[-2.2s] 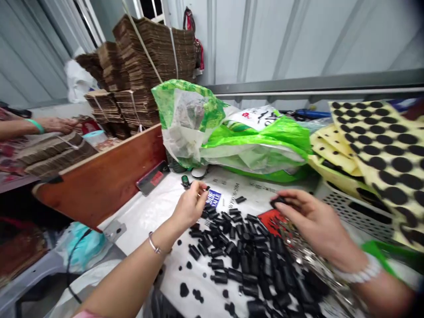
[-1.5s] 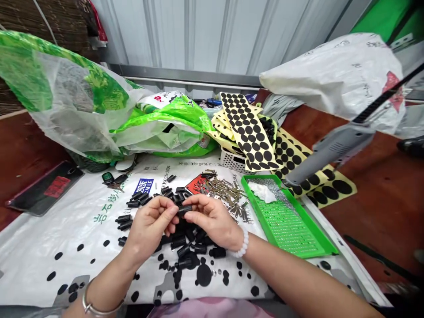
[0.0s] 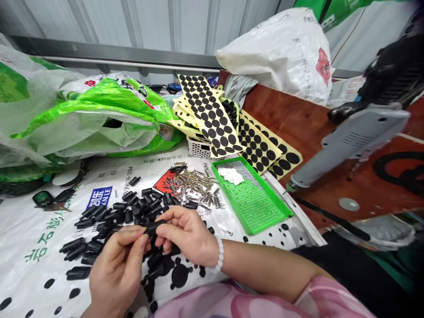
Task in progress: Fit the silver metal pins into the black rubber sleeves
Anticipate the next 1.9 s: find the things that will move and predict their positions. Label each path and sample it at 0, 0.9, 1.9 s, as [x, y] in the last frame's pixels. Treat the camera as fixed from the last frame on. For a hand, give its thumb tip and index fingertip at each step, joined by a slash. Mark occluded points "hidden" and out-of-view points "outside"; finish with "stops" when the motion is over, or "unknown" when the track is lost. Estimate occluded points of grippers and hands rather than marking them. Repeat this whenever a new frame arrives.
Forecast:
black rubber sleeve: [154, 228] [182, 232] hidden
left hand: [143, 238]/[142, 239] [155, 260]/[160, 238] [90, 190]/[90, 176]
right hand: [155, 228]/[158, 225] [186, 238]/[186, 227] [122, 183]/[120, 180]

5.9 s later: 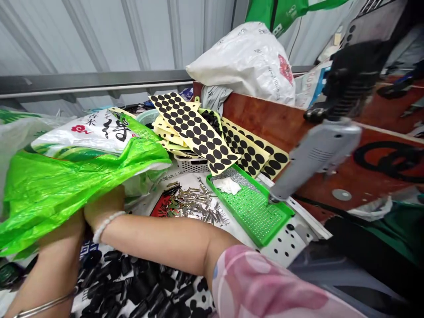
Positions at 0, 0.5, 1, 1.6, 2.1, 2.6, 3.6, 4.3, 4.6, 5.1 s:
handful of black round caps: hidden [167, 184] [179, 192] [184, 191] stops
black round plug cap: hidden hidden hidden hidden hidden hidden [195, 265] [199, 276] [199, 281] [203, 288]
silver metal pin: hidden hidden hidden hidden hidden hidden [207, 239] [209, 284] [211, 290] [207, 286]

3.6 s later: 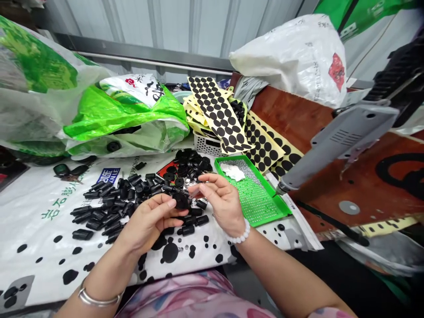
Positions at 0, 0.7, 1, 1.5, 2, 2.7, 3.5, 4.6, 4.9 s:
black round plug cap: [181, 201] [181, 209] [180, 211] [181, 217] [178, 215] [180, 216] [179, 217] [180, 216] [184, 225]
silver metal pin: [196, 184] [187, 210] [187, 213] [185, 216] [185, 214] [184, 215] [180, 218] hidden hidden
left hand: [178, 203]/[173, 205] [179, 210]/[183, 202] [179, 212]/[182, 202] [180, 215]/[183, 210] [176, 212]/[180, 208] [178, 216]/[182, 208] [178, 212]/[178, 213] [177, 213]/[179, 211] [181, 222]/[186, 218]
right hand: [200, 185]/[201, 180] [193, 214]/[188, 214] [195, 217]/[188, 217] [191, 218]/[183, 218] [193, 216]/[189, 217] [186, 218]/[185, 216] [184, 217]/[183, 223] [188, 216]/[182, 224] [191, 228]/[190, 235]

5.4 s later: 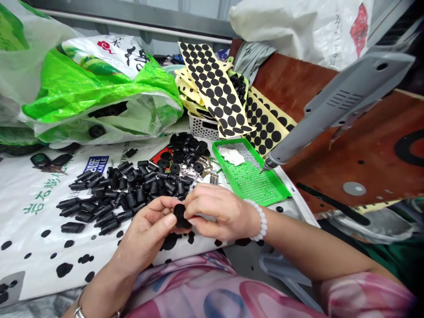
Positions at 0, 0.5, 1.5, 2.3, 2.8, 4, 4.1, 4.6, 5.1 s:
black round plug cap: [181, 216] [177, 209] [177, 208] [176, 209] [179, 213] [170, 211] [170, 212] [174, 212] [203, 168]
left hand: [175, 215]/[181, 206] [178, 211]/[188, 204] [178, 213]/[182, 196] [173, 214]/[178, 198] [171, 217]/[182, 212] [166, 213]/[176, 218] [167, 215]/[176, 225] [168, 213]/[176, 219] [132, 202]/[131, 186]
right hand: [194, 215]/[189, 223] [193, 210]/[187, 215] [187, 206]/[179, 201] [184, 222]/[160, 198] [175, 228]/[168, 199] [172, 218]/[164, 203] [173, 218]/[163, 207] [179, 209]/[174, 209] [209, 170]/[209, 169]

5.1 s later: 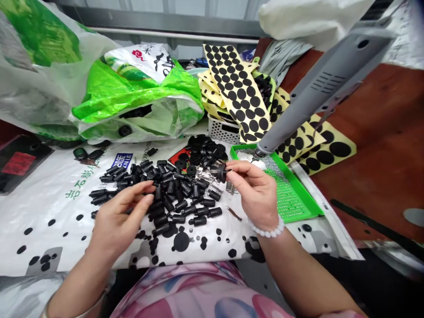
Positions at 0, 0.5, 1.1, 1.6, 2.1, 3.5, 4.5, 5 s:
black round plug cap: [221, 172] [224, 178] [226, 178] [227, 173] [225, 177] [221, 180] [219, 180] [193, 224]
black rubber sleeve: hidden hidden hidden hidden hidden hidden [161, 167] [180, 220]
left hand: [151, 198]/[151, 184] [121, 176]/[119, 172] [82, 187]/[77, 188] [97, 189]/[92, 185] [138, 164]/[136, 161] [96, 156]/[91, 150] [165, 171]/[163, 161] [178, 228]/[185, 212]
right hand: [228, 175]/[228, 174] [231, 179]/[230, 178] [233, 178]/[232, 175] [234, 173]/[233, 171] [231, 177]/[230, 176] [228, 180]/[227, 178] [228, 179]/[225, 179] [205, 226]/[196, 221]

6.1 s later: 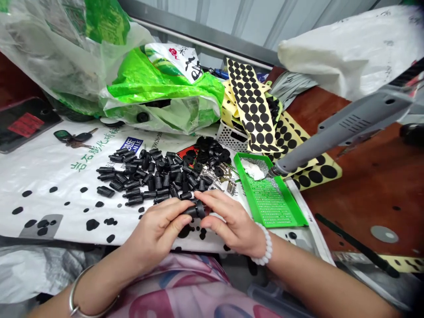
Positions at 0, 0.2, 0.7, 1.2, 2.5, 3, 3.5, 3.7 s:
black round plug cap: [199, 209] [199, 208] [197, 206] [195, 209] [183, 202] [144, 181] [99, 157] [99, 157]
black rubber sleeve: [190, 212] [190, 211] [186, 208] [186, 209] [175, 204] [134, 185] [88, 163] [88, 163]
left hand: [187, 216]/[197, 210] [185, 217]/[195, 204] [184, 212]/[192, 203] [185, 212]/[193, 203] [169, 206]/[175, 194] unknown
right hand: [206, 224]/[194, 194] [202, 210]/[191, 199] [197, 226]/[189, 189] [192, 236]/[190, 198] [180, 200]/[183, 209] [214, 178]/[211, 176] [217, 160]/[213, 156] [220, 161]/[216, 159]

